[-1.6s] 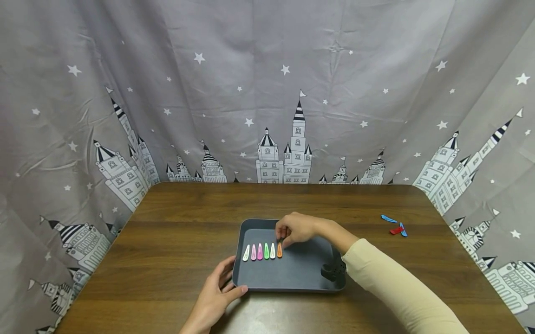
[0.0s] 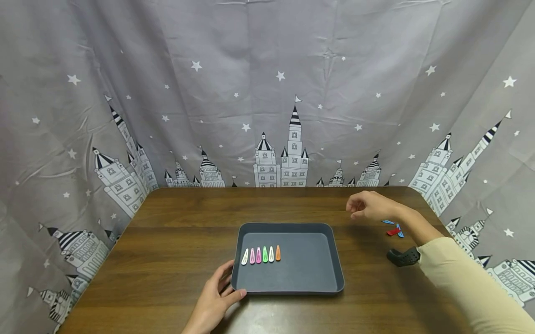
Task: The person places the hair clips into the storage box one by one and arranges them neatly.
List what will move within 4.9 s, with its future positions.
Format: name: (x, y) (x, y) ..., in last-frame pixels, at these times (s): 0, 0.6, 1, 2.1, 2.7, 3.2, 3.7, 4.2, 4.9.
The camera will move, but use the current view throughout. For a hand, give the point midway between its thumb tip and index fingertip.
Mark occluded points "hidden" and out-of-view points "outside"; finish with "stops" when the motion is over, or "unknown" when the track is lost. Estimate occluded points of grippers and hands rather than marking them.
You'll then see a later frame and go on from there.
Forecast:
red hair clip: (397, 230) (397, 230) (397, 230) hidden hidden hidden hidden hidden (366, 217)
right hand: (340, 215) (370, 216) (381, 222) (381, 231) (381, 229) (380, 228) (378, 227) (370, 220) (354, 216)

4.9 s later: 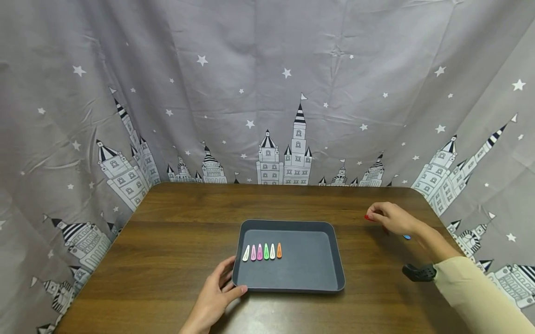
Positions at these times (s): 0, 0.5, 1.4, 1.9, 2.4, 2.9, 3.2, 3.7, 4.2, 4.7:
red hair clip: (369, 217) (352, 217) (314, 226) (299, 234) (287, 242) (285, 251) stops
right hand: (357, 216) (342, 217) (302, 226) (289, 235) (276, 242) (273, 250) (275, 255) (275, 253) (277, 247) (276, 248)

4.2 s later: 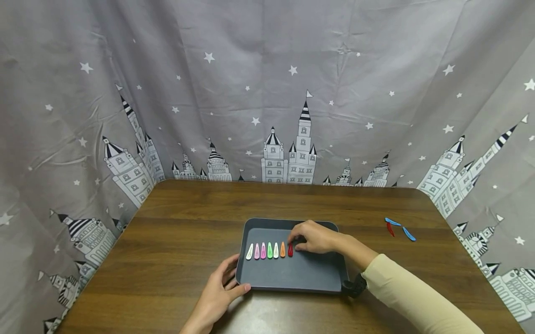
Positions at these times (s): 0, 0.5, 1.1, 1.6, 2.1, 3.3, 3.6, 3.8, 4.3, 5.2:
right hand: (281, 245) (281, 246) (288, 241) (304, 232) (319, 225) (370, 214) (379, 220) (380, 223) (379, 228) (379, 228)

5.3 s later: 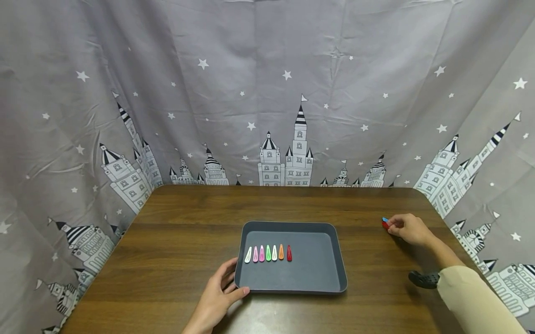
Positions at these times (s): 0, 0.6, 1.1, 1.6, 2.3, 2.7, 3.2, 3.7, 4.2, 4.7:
red hair clip: (385, 225) (372, 218) (355, 216) (332, 220) (311, 230) (300, 244) (297, 250) stops
right hand: (377, 228) (362, 221) (346, 219) (324, 223) (303, 233) (292, 244) (288, 251) stops

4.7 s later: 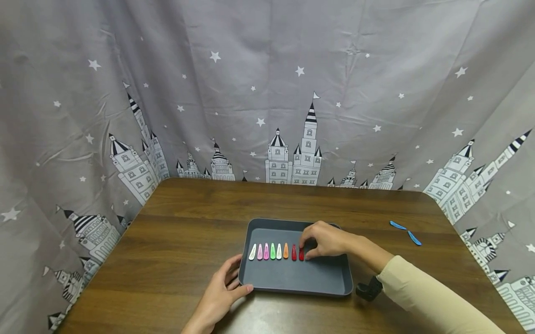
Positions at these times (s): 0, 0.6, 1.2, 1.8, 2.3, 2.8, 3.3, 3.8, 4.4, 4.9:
blue hair clip: (415, 238) (415, 238) (415, 238) (415, 238) (415, 238) (415, 238) (413, 236) (413, 233) (412, 231) (403, 230)
right hand: (292, 253) (306, 240) (328, 224) (351, 218) (367, 214) (389, 219) (399, 232) (400, 232) (396, 227) (386, 224)

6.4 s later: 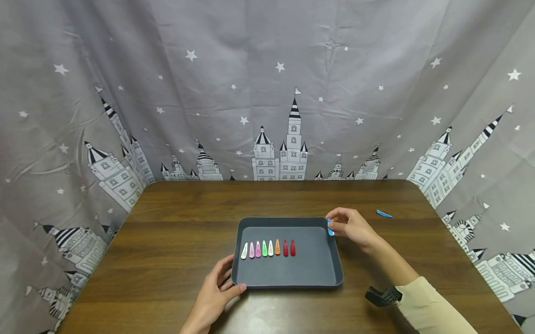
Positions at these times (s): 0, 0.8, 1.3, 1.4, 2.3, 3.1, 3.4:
blue hair clip: (330, 227) (305, 238) (299, 248) stops
right hand: (317, 222) (292, 233) (288, 241) (288, 242) (288, 242) (305, 224) (315, 216)

